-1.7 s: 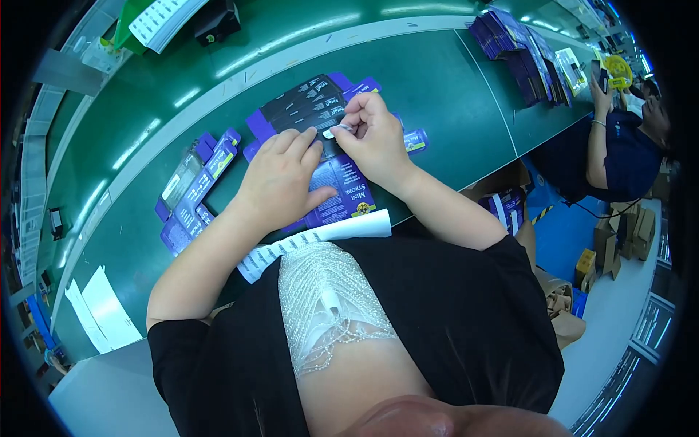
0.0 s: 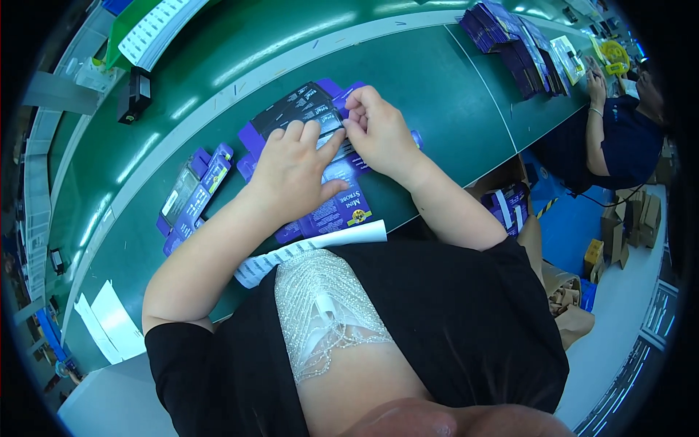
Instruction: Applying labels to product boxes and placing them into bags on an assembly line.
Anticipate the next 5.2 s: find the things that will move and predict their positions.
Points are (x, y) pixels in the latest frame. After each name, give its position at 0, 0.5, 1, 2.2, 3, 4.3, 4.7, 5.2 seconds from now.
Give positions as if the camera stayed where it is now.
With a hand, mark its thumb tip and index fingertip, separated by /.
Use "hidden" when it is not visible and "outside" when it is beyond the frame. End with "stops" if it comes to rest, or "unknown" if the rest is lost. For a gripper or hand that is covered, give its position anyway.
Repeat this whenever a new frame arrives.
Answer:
white barcode label sheet: (311, 244) (311, 244) (311, 244) (291, 248) (313, 239) stops
flat purple product box: (336, 180) (325, 175) (187, 203) stops
small white barcode label: (329, 135) (330, 133) hidden (167, 199) stops
small white barcode label: hidden hidden hidden hidden (266, 275) (300, 125) (299, 127) (308, 120)
small white barcode label: hidden hidden hidden hidden (244, 178) (283, 89) (288, 89) (303, 83)
left hand: (334, 178)/(327, 135) (299, 195)/(291, 154) (176, 236)/(138, 190) (251, 296)/(250, 294) (272, 260)/(274, 243) (302, 179)/(289, 142) (306, 174)/(296, 136) (307, 166)/(298, 129)
right hand: (347, 130)/(350, 110) (391, 174)/(382, 148) (383, 203)/(352, 159) (296, 294)/(285, 291) (288, 240)/(270, 189) (304, 124)/(303, 85) (317, 118)/(311, 80) (327, 113)/(321, 77)

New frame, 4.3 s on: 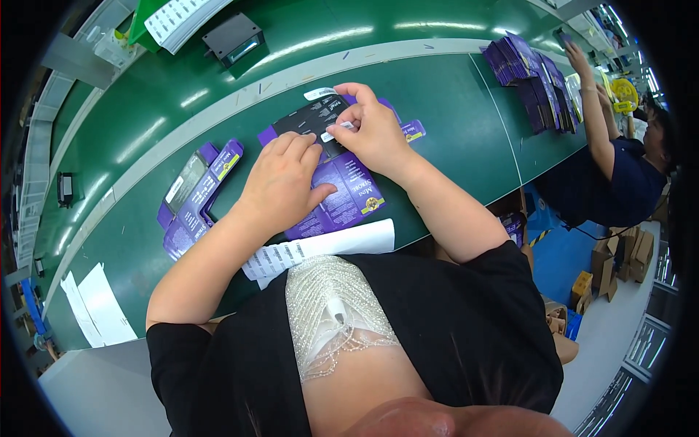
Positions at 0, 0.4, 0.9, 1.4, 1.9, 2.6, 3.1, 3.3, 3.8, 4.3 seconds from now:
flat purple product box: (344, 173) (344, 173) (344, 173) (344, 173) (359, 173) (208, 216) (186, 203) stops
small white barcode label: (335, 132) (337, 134) (344, 128) (351, 129) hidden hidden (161, 207) stops
small white barcode label: (319, 94) (325, 95) (334, 92) (344, 71) (319, 56) (351, 130) (304, 145) (302, 147) (302, 148) (311, 144)
left hand: (327, 187)/(320, 148) (333, 182)/(329, 143) (334, 174)/(330, 136) (351, 168)/(348, 120) (340, 196)/(328, 110) (232, 197)/(200, 147) (297, 203)/(282, 169) (294, 202)/(277, 168) (296, 202)/(284, 163) (302, 197)/(292, 156)
right hand: (336, 132)/(340, 93) (350, 128)/(351, 90) (358, 125)/(357, 88) (380, 136)/(374, 82) (376, 190)/(338, 103) (355, 133)/(360, 118) (306, 145)/(309, 122) (301, 147)/(303, 125) (305, 148)/(305, 126) (322, 139)/(318, 114)

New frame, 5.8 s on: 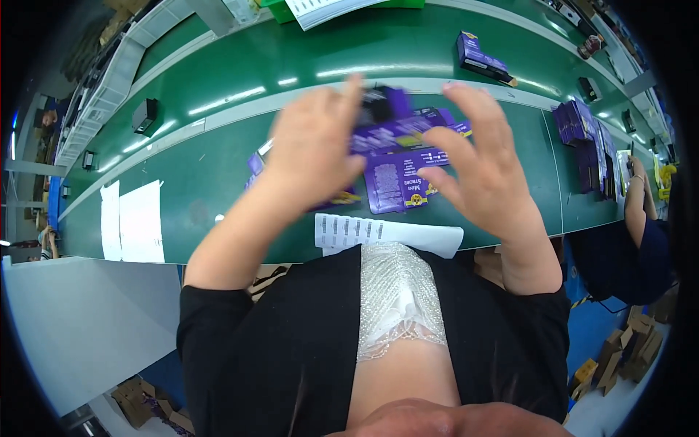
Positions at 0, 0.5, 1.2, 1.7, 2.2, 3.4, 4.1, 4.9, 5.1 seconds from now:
white barcode label sheet: (388, 234) (355, 234) (354, 222) (387, 224) stops
flat purple product box: (366, 137) (281, 159) (281, 159) (281, 159) (281, 159) (281, 159) (281, 159) hidden hidden
flat purple product box: (402, 169) (402, 169) (402, 169) (402, 169) (402, 169) (402, 169) (412, 153) (300, 148) (299, 140)
small white barcode label: hidden hidden hidden (408, 134) (398, 131) (400, 131) (416, 130) (308, 126) (284, 127)
small white barcode label: hidden hidden hidden (425, 83) (408, 81) (413, 84) (408, 89) (439, 118) (428, 119)
left hand: (351, 156)/(353, 88) (343, 230)/(344, 210) (349, 207)/(346, 205) (393, 163)/(393, 136) (392, 163)/(390, 135) (409, 147)/(409, 120) (401, 160)/(398, 122) (316, 153)/(301, 111) (364, 148)/(358, 101)
right hand: (430, 173)/(428, 149) (376, 228)/(365, 214) (395, 215)/(387, 211) (422, 124)/(437, 89) (412, 123)/(422, 87) (426, 122)/(427, 87) (454, 162)/(427, 101) (449, 116)/(453, 109) (436, 114)/(442, 100)

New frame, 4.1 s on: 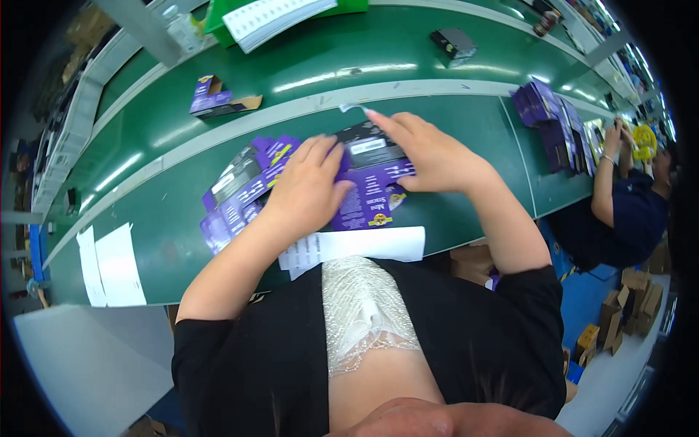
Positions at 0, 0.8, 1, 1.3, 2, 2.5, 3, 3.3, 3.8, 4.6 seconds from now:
white barcode label sheet: (353, 246) (353, 246) (353, 246) (353, 246) (353, 246) (353, 246) (353, 246) (353, 246) (353, 246) (314, 251)
flat purple product box: (366, 173) (254, 180) (251, 172) (251, 172) (251, 172) (251, 172) (251, 172) (251, 172) hidden hidden
flat purple product box: hidden (373, 168) (373, 168) (373, 168) (373, 168) (373, 168) (377, 167) (380, 168) (345, 158) (241, 183)
small white barcode label: (368, 146) (259, 156) (236, 160) (236, 160) (236, 160) (236, 160) (236, 160) (236, 160) hidden hidden
small white barcode label: (352, 107) (391, 134) (378, 139) (358, 145) (358, 146) (361, 143) (363, 147) (380, 149) (322, 154) (225, 170)
left hand: (351, 185)/(343, 146) (268, 186)/(248, 144) (314, 176)/(301, 127) (365, 192)/(351, 155) (362, 187)/(356, 152) (367, 177)/(364, 144) (357, 182)/(357, 154) (354, 194)/(354, 174) (354, 165)/(342, 83) (286, 264)/(291, 225)
right hand: (410, 177)/(372, 117) (399, 129)/(404, 120) (386, 128)/(392, 111) (365, 135)/(368, 113) (370, 132)/(369, 113) (378, 130)/(374, 110) (411, 151)/(391, 113) (429, 176)/(398, 128) (402, 169)/(368, 80) (318, 258)/(312, 245)

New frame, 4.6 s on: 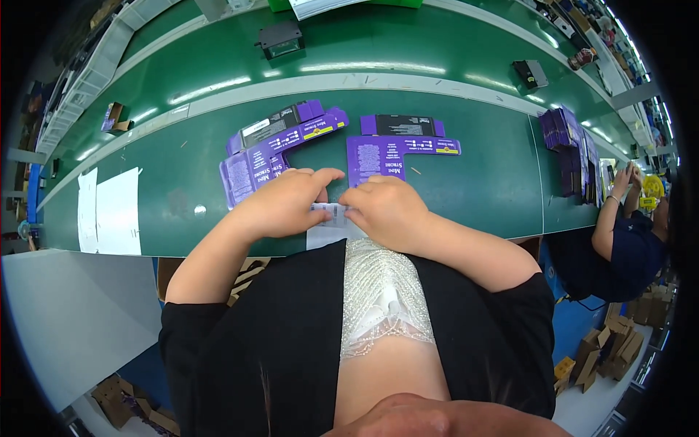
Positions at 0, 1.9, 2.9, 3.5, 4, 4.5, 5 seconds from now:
white barcode label sheet: (333, 222) (376, 223) stops
flat purple product box: (391, 145) (391, 145) (391, 145) (391, 145) (416, 150) (416, 152) (264, 159)
stack of flat purple boxes: (269, 147) (269, 147) (269, 147) (269, 147) (269, 147) (269, 147) (273, 161)
left hand: (321, 219)/(333, 181) (387, 165)/(390, 130) (394, 162)/(394, 128) (406, 159)/(403, 122) (396, 162)/(392, 130) (406, 168)/(418, 112) (258, 154)/(248, 109)
right hand: (354, 218)/(350, 205) (403, 129)/(409, 115) (416, 122)/(419, 110) (418, 123)/(420, 112) (430, 127)/(432, 115) (435, 165)/(430, 145) (301, 194)/(320, 187)

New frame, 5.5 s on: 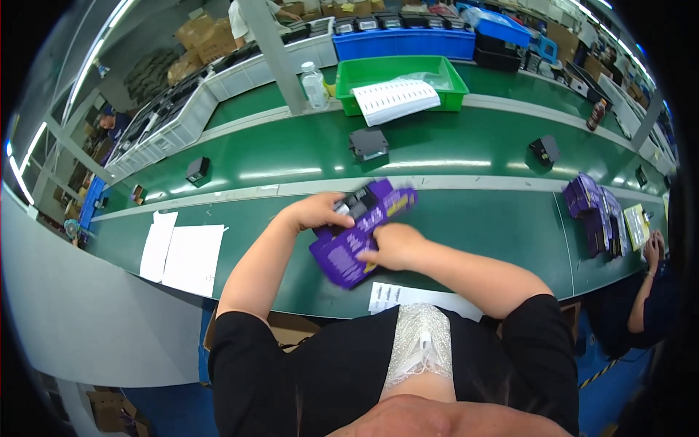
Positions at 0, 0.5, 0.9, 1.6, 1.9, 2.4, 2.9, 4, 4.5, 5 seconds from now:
white barcode label sheet: (424, 298) (424, 298) (424, 298) (424, 298) (424, 298) (426, 288) (425, 280) (419, 288) (420, 286) (420, 278)
stack of flat purple boxes: (356, 232) (393, 198) (437, 194) (511, 198) (548, 199) (552, 210) stops
brown paper bag of boxes: hidden hidden (569, 318) (569, 318) (569, 318) (569, 318) (557, 356) (557, 321) (561, 322) (552, 354)
left hand: (350, 223)/(349, 216) (408, 222)/(408, 206) (462, 201)/(461, 181) (504, 183)/(508, 160) (463, 235)/(470, 216) (426, 288)/(432, 255) (438, 291)/(437, 271) (433, 278)/(432, 257) (424, 287)/(423, 268) (437, 281)/(434, 263)
right hand: (366, 256)/(380, 243) (436, 219)/(438, 188) (504, 193)/(503, 184) (551, 223)/(561, 212) (570, 221)/(580, 219) (591, 236)/(597, 244) (585, 356)/(581, 360) (589, 239)/(587, 227) (585, 247)/(587, 236) (564, 350)/(569, 345)

